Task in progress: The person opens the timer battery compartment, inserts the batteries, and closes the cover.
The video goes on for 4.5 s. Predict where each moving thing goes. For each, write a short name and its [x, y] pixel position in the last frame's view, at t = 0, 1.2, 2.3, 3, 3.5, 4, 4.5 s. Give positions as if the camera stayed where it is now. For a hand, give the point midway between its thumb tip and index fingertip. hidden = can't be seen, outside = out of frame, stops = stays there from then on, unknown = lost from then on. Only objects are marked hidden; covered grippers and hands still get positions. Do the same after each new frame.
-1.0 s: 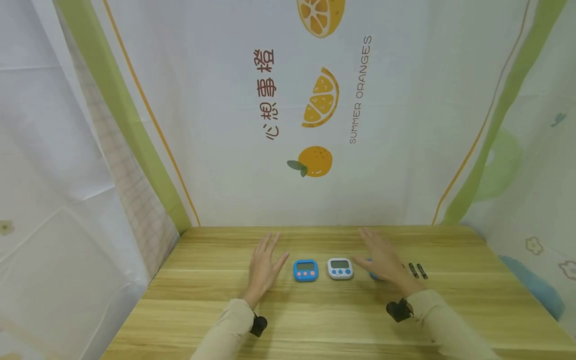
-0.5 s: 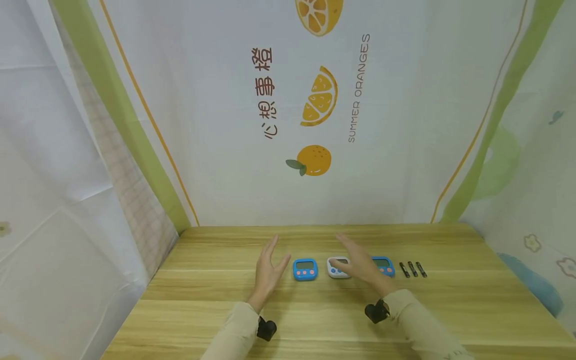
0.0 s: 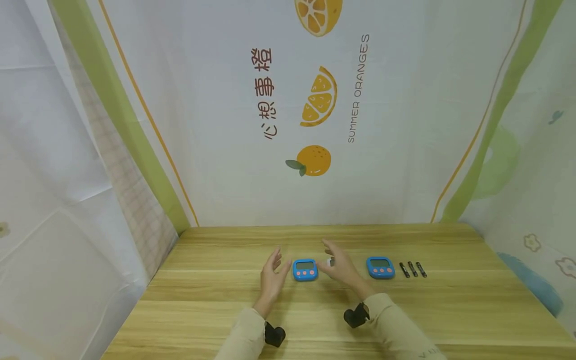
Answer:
blue digital timer: [305, 270] [305, 269] [302, 268] [310, 256] [315, 253] [315, 250] [315, 247]
left hand: [281, 255] [288, 268] [288, 270] [295, 257] [298, 253] [301, 250] [302, 248]
right hand: [315, 253] [306, 267] [304, 269] [315, 253] [318, 251] stops

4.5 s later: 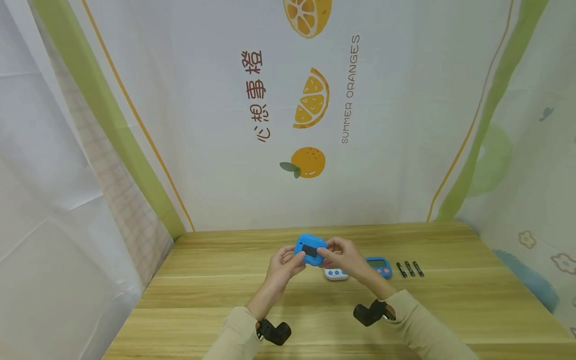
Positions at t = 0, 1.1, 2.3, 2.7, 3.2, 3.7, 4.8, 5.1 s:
blue digital timer: [311, 250] [307, 254] [307, 257] [309, 259] [307, 260] [306, 261] [299, 263] [298, 261]
blue battery cover: [315, 242] [316, 253] [316, 256] [318, 259] [317, 258] [319, 258] [326, 258] [326, 281]
left hand: [297, 251] [297, 251] [298, 255] [299, 258] [298, 258] [297, 259] [290, 262] [287, 261]
right hand: [316, 252] [310, 247] [309, 251] [310, 254] [309, 254] [310, 254] [321, 254] [320, 276]

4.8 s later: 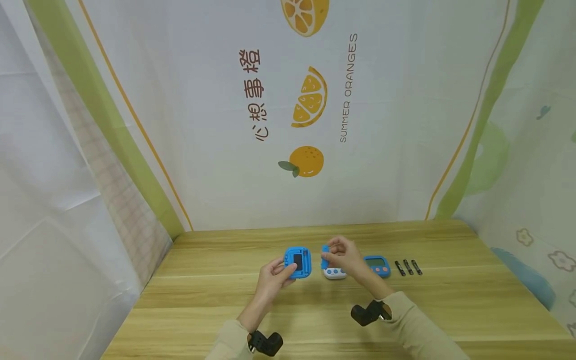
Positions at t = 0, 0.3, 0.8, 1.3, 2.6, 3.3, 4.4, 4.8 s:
blue battery cover: [325, 257] [324, 280] [322, 302] stops
black AAA battery: [417, 267] [417, 267] [417, 267] [417, 267] [417, 267] [414, 265] [413, 255] [382, 249]
right hand: [319, 253] [318, 275] [315, 297] [312, 301] [410, 260] [414, 266] [410, 255] [377, 248]

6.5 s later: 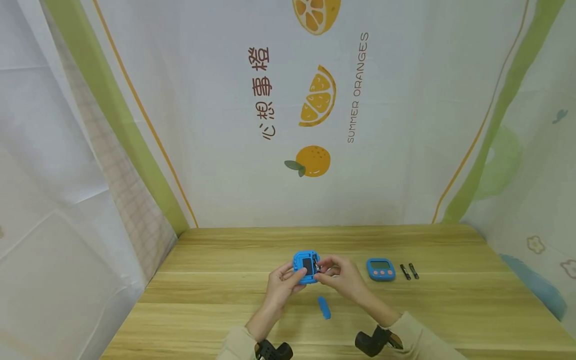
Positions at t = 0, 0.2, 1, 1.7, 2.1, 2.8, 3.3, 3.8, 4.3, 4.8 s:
blue battery cover: [325, 308] [325, 308] [325, 308] [325, 308] [325, 308] [324, 307] [324, 306] [325, 304] [326, 299] [326, 267]
right hand: [313, 272] [314, 273] [315, 267] [315, 269] [315, 268] [320, 300] [317, 307] [319, 305] [323, 291] [323, 262]

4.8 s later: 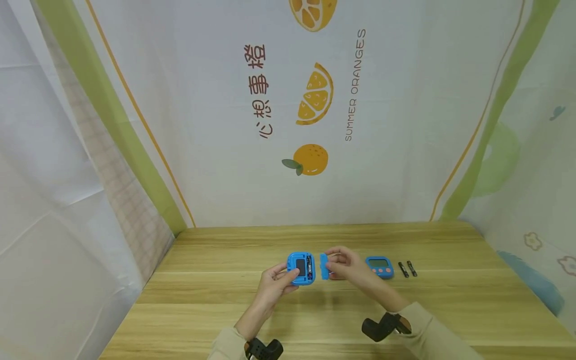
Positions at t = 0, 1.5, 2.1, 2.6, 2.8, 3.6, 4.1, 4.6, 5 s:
blue battery cover: [324, 266] [312, 269] [314, 271] [315, 271] [315, 271] [314, 261] [313, 259] hidden hidden
right hand: [321, 261] [308, 263] [309, 265] [311, 265] [311, 265] [310, 267] [312, 264] [308, 273] [310, 268]

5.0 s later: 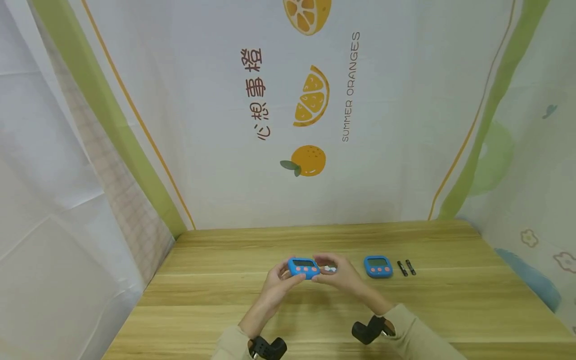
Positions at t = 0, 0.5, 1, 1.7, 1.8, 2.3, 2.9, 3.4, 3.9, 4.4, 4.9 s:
blue digital timer: [304, 268] [300, 270] [292, 265] stops
white digital timer: [331, 268] [331, 268] [331, 268] [331, 268] [331, 268] [331, 268] [331, 268] [337, 264] [336, 259] [330, 246] [325, 246]
left hand: [294, 265] [291, 270] [282, 268] [283, 271] [282, 272] [283, 265] [319, 262] [325, 271] [324, 264] [316, 249] [309, 250]
right hand: [309, 268] [303, 272] [296, 268] [297, 271] [297, 271] [303, 263] [335, 258] [337, 268] [336, 262] [331, 249] [327, 250]

